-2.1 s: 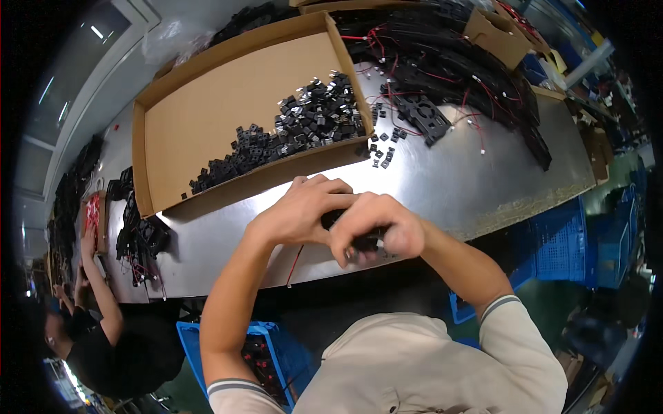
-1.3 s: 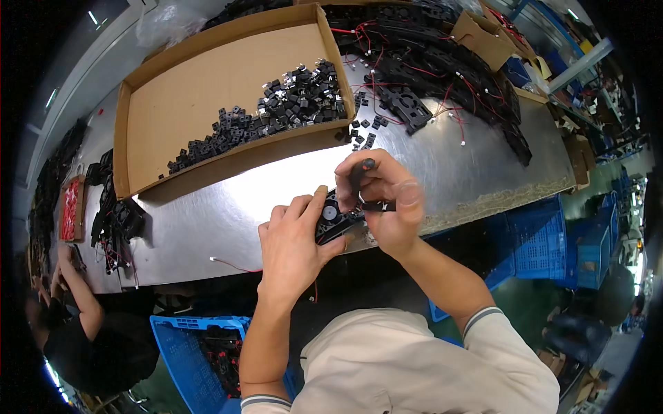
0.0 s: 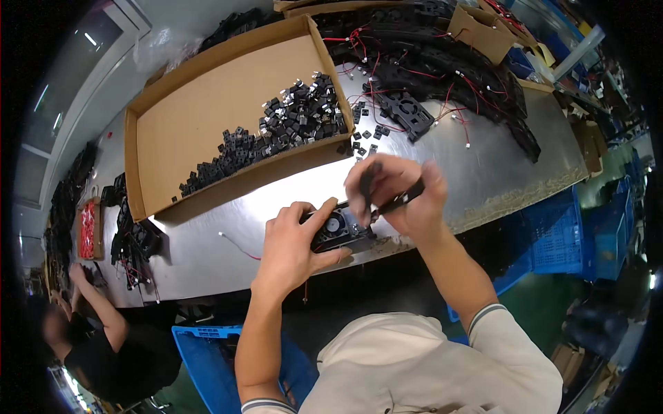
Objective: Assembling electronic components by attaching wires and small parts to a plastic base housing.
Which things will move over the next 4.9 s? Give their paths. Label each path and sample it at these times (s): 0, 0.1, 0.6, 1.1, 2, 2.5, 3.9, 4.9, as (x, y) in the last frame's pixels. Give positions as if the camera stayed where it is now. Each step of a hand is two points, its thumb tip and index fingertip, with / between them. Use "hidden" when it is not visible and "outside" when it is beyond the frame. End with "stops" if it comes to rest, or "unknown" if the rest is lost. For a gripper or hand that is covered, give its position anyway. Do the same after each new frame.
black-handled cutting pliers: (380, 200) (383, 199) (364, 211) (379, 226) (395, 224) (380, 231) (439, 181) (451, 164)
black dual-fan housing with wires: (331, 228) (331, 231) (333, 235) (328, 232) (330, 233) (334, 235) (316, 260) hidden
left hand: (342, 255)/(335, 205) (345, 256)/(332, 206) (346, 257)/(328, 208) (344, 254)/(327, 206) (348, 255)/(327, 209) (346, 256)/(329, 211) (330, 281)/(310, 233) (301, 68)/(301, 54)
right hand: (440, 156)/(347, 191) (450, 155)/(351, 176) (420, 187)/(337, 181) (428, 225)/(355, 212) (480, 223)/(376, 197) (450, 239)/(354, 209) (439, 204)/(430, 166) (329, 206)/(305, 197)

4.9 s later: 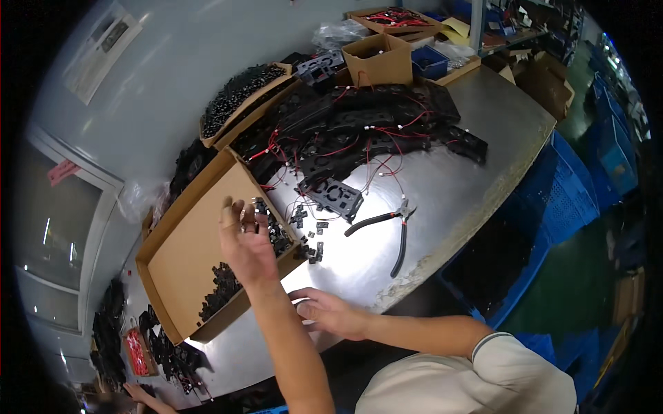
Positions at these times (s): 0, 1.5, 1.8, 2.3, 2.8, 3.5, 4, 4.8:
black dual-fan housing with wires: (333, 196) (269, 320) (286, 347) (280, 344) (310, 326) (314, 343) (305, 317) (302, 321)
small black and silver connector: hidden hidden hidden hidden hidden (355, 282) (347, 292) (341, 296)
left hand: (231, 217)/(229, 201) (270, 343)/(236, 312) (300, 362)/(263, 343) (280, 355)/(257, 335) (293, 347)/(274, 336) (302, 354)/(313, 320) (322, 328)/(299, 291) (319, 333)/(289, 302)
right hand: (297, 307)/(284, 302) (321, 358)/(306, 348) (341, 354)/(331, 344) (245, 251)/(240, 242) (241, 246)/(237, 238) (356, 289)/(348, 276) (351, 297)/(342, 286) (347, 304)/(337, 292)

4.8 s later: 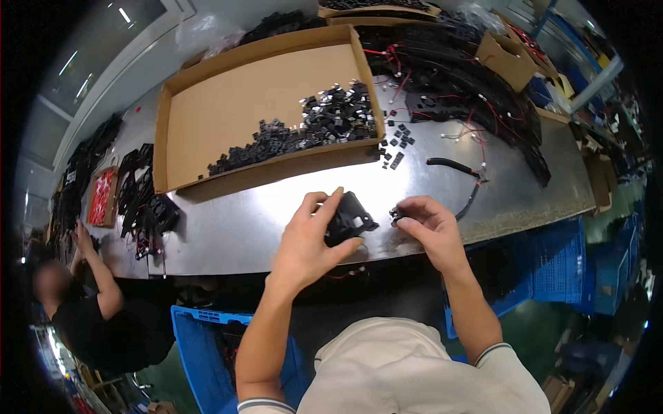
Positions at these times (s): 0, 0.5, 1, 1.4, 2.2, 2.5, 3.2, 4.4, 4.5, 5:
small black and silver connector: (397, 215) (370, 224) hidden hidden hidden hidden hidden hidden hidden hidden
small black plastic clip: hidden hidden hidden hidden hidden hidden hidden (387, 168) (380, 181) (348, 206)
left hand: (356, 242)/(340, 193) (357, 249)/(349, 217) (362, 241)/(363, 207) (358, 246)/(353, 200) (361, 248)/(357, 203) (360, 249)/(355, 203) (356, 250)/(353, 203) (359, 246)/(354, 202) (358, 248)/(353, 204) (358, 248)/(350, 207)
right hand: (398, 226)/(394, 209) (372, 236)/(366, 217) (382, 226)/(378, 217) (377, 228)/(381, 222) (382, 226)/(382, 219) (381, 230)/(382, 222) (378, 228)/(379, 221) (388, 176)/(389, 167) (385, 184)/(388, 174) (347, 213)/(344, 202)

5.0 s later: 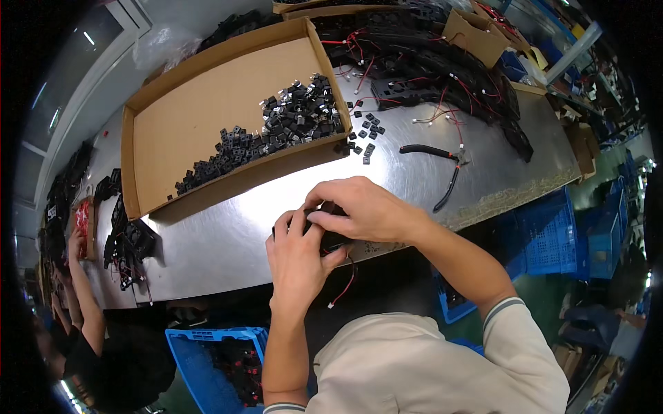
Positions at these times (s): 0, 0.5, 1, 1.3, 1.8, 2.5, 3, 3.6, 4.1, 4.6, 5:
black-handled cutting pliers: (445, 165) (445, 165) (445, 165) (434, 179) (421, 190) (371, 206) (386, 212) (381, 215) (353, 240) (405, 193) (379, 208)
black dual-fan housing with wires: (326, 230) (328, 228) (331, 229) (333, 226) (331, 227) (332, 225) (335, 225) (337, 223) (335, 215) (343, 220) (342, 224)
left hand: (340, 249)/(327, 209) (343, 250)/(331, 204) (340, 251)/(331, 205) (344, 250)/(332, 203) (342, 250)/(333, 205) (343, 248)/(334, 202) (345, 245)/(334, 201) (347, 246)/(335, 200) (338, 235)/(360, 198) (353, 244)/(348, 196) (354, 245)/(342, 199)
right hand: (323, 216)/(318, 204) (362, 233)/(361, 221) (382, 246)/(371, 207) (440, 256)/(434, 177) (489, 177)/(415, 171) (397, 199)/(359, 208) (410, 195)/(369, 190) (401, 195)/(372, 193) (367, 283)/(352, 266) (430, 165)/(381, 173) (400, 176)/(364, 179)

